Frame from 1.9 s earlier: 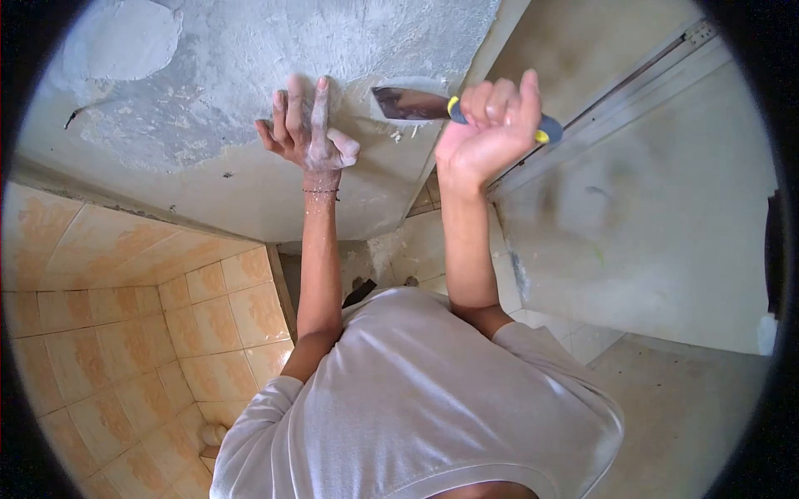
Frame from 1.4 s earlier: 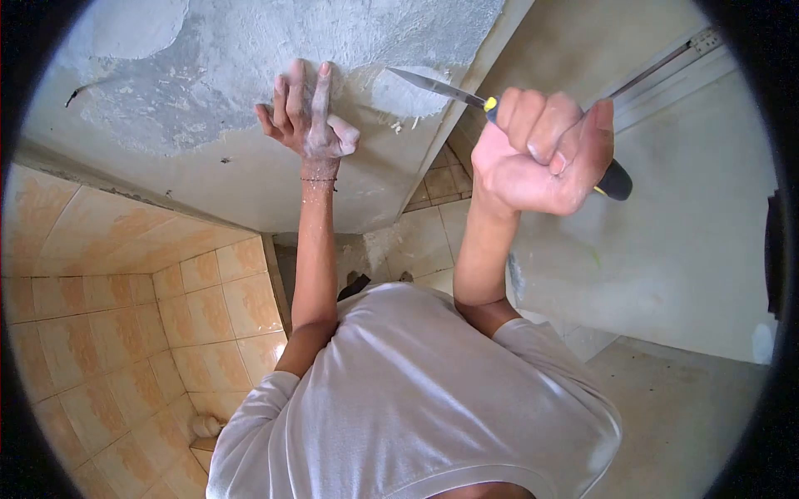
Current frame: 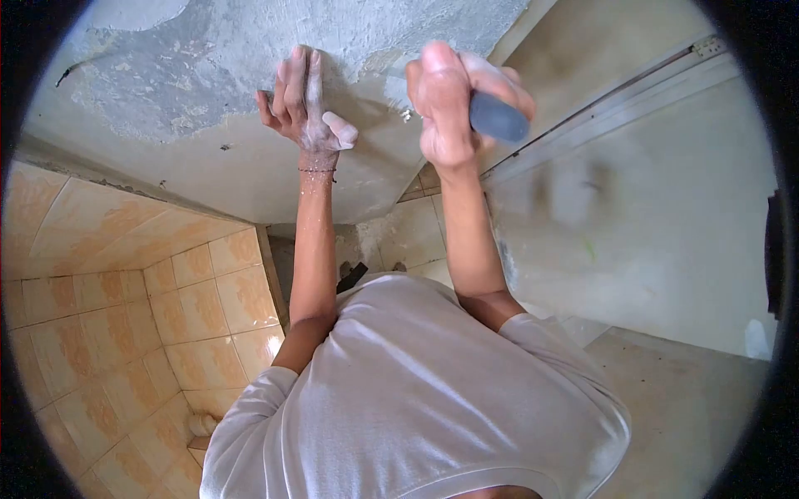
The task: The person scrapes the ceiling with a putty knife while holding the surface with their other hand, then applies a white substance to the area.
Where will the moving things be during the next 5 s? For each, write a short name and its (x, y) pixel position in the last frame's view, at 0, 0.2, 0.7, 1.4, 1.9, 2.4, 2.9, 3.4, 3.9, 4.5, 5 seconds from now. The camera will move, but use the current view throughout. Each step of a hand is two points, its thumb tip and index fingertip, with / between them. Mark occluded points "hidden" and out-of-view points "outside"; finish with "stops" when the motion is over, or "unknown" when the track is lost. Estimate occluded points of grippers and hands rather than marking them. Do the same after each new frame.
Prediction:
putty knife with gray and yellow handle: (481, 111) (511, 154) (479, 123) (503, 128) (499, 161) (458, 130) (482, 166) (449, 147) (503, 173) (486, 154) (506, 160)
left hand: (349, 120)/(315, 55) (336, 104)/(315, 54) (328, 110)/(316, 59) (333, 113)/(316, 58) (342, 122)/(314, 60) (330, 110)/(316, 60) (329, 112)/(314, 61) (336, 117)/(315, 59) (337, 111)/(318, 58) (366, 125)/(334, 64) (363, 117)/(338, 70)
right hand: (448, 68)/(459, 93) (474, 102)/(485, 130) (439, 84)/(458, 121) (458, 89)/(465, 118) (454, 100)/(451, 133) (412, 88)/(439, 116) (434, 111)/(455, 151) (419, 112)/(446, 146) (469, 127)/(479, 156) (467, 122)/(466, 152) (468, 132)/(482, 135)

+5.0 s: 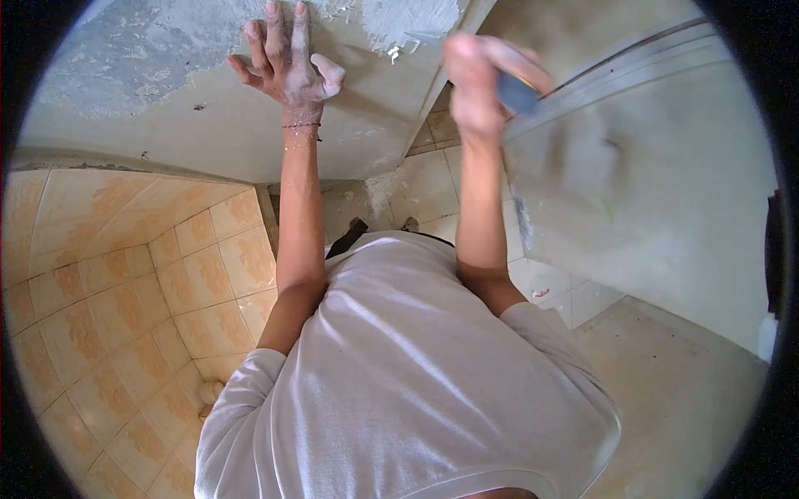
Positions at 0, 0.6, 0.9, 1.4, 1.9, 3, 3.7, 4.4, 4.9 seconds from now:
putty knife with gray and yellow handle: (502, 85) (516, 67) (525, 85) (472, 86) (470, 118) (494, 108) (488, 109) (454, 91) (488, 121)
left hand: (332, 53)/(303, 9) (329, 57)/(306, 8) (334, 64)/(304, 9) (334, 63)/(303, 11) (342, 67)/(295, 11) (339, 67)/(293, 13) (334, 64)/(295, 12) (336, 66)/(293, 12) (340, 69)/(294, 14)
right hand: (451, 53)/(469, 56) (458, 29)/(470, 39) (476, 54)/(497, 76) (448, 63)/(468, 92) (426, 90)/(455, 113) (455, 73)/(482, 101) (463, 80)/(490, 112) (423, 69)/(451, 92) (450, 83)/(482, 114)

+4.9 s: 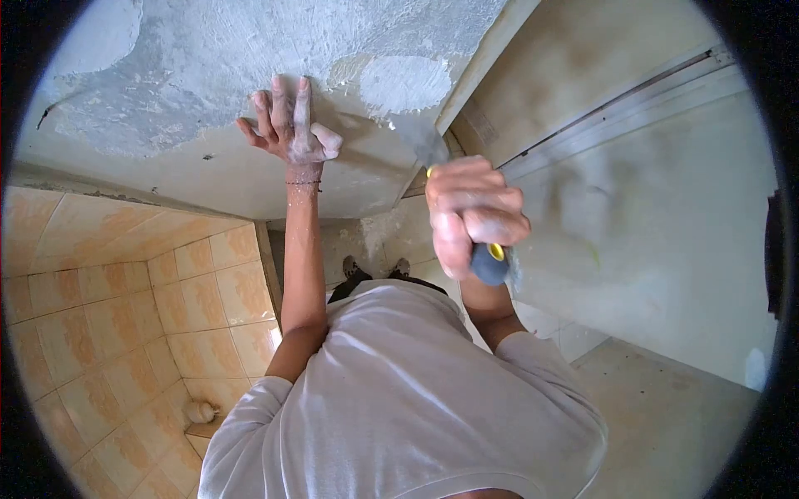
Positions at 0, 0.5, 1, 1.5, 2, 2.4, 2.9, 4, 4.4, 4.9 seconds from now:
putty knife with gray and yellow handle: (467, 225) (417, 175) (425, 206) (453, 212) (417, 170) (403, 174) (431, 214) (442, 173) (459, 176) (448, 160)
right hand: (437, 189)/(464, 215) (395, 153)/(421, 178) (394, 178)/(426, 200) (422, 175)/(448, 199) (396, 149)/(426, 179) (378, 150)/(408, 179) (390, 174)/(422, 199) (415, 144)/(431, 174) (415, 147)/(434, 171) (423, 136)/(436, 163)

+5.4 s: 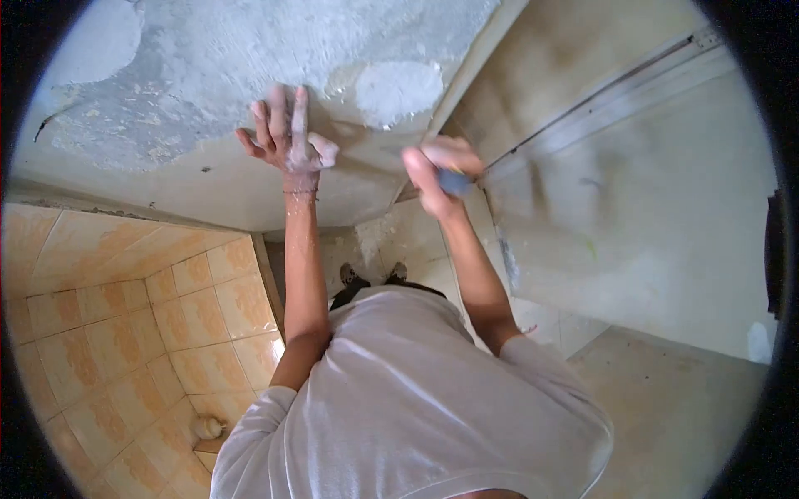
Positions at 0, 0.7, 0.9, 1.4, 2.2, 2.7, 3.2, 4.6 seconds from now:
putty knife with gray and yellow handle: (444, 176) (438, 135) (479, 185) (419, 169) (429, 158) (386, 192) (448, 240) (394, 204)
left hand: (340, 156)/(303, 91) (323, 153)/(290, 93) (320, 147)/(294, 92) (321, 147)/(291, 92) (322, 154)/(290, 92) (298, 140)/(292, 92) (288, 143)/(265, 91) (288, 137)/(268, 89)
right hand: (409, 146)/(433, 172) (424, 125)/(434, 149) (452, 159)/(452, 174) (389, 149)/(398, 162) (406, 128)/(410, 158) (341, 157)/(377, 183) (381, 214)/(437, 238) (356, 176)/(387, 200)

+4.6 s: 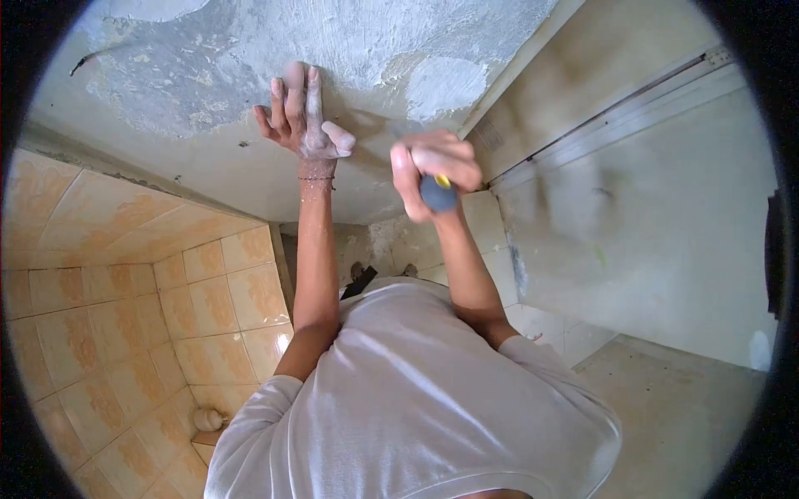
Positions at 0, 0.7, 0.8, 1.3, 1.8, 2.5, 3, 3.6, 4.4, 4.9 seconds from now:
putty knife with gray and yellow handle: (432, 181) (438, 189) (436, 188) (485, 149) (508, 111) (428, 137) (416, 169) (419, 192) (403, 185) (422, 167)
left hand: (327, 117)/(312, 71) (324, 117)/(306, 72) (326, 118)/(306, 73) (346, 134)/(305, 72) (340, 129)/(304, 73) (324, 120)/(303, 73) (324, 120)/(306, 74) (330, 121)/(305, 75) (321, 118)/(305, 74) (329, 123)/(302, 73)
right hand: (398, 152)/(425, 177) (420, 172)/(460, 204) (405, 147)/(445, 179) (458, 116)/(482, 144) (504, 82)/(515, 120) (401, 124)/(423, 147) (386, 149)/(412, 171) (385, 188)/(428, 212) (373, 181)/(414, 205) (393, 142)/(432, 167)

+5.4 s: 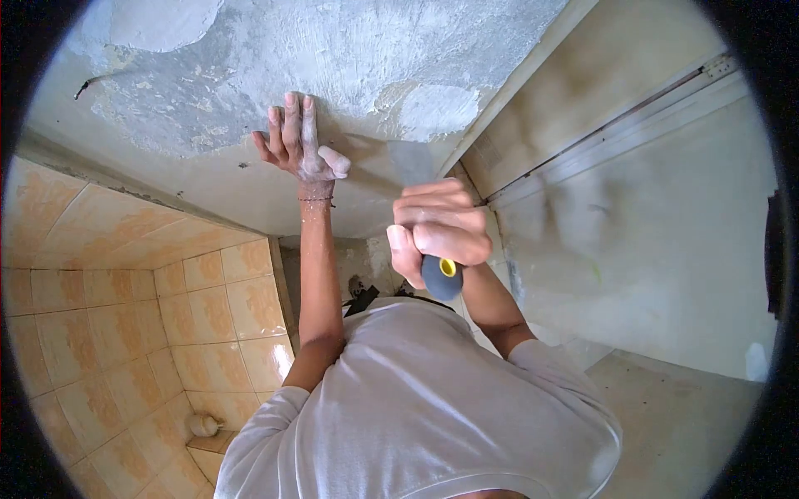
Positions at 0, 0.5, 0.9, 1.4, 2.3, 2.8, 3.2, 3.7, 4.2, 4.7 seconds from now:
putty knife with gray and yellow handle: (432, 240) (423, 235) (418, 205) (413, 198) (498, 247) (424, 178) (425, 185) (463, 216) (451, 225) (418, 187)
left hand: (326, 143)/(309, 98) (338, 161)/(309, 97) (342, 159)/(310, 97) (331, 146)/(307, 97) (329, 143)/(311, 97) (343, 151)/(308, 96) (326, 141)/(311, 96) stops
right hand: (393, 204)/(426, 233) (384, 227)/(423, 247) (393, 189)/(427, 214) (395, 179)/(426, 206) (493, 259)/(497, 263) (404, 149)/(423, 188) (406, 155)/(434, 187) (426, 183)/(461, 212) (419, 196)/(458, 222) (388, 161)/(418, 184)

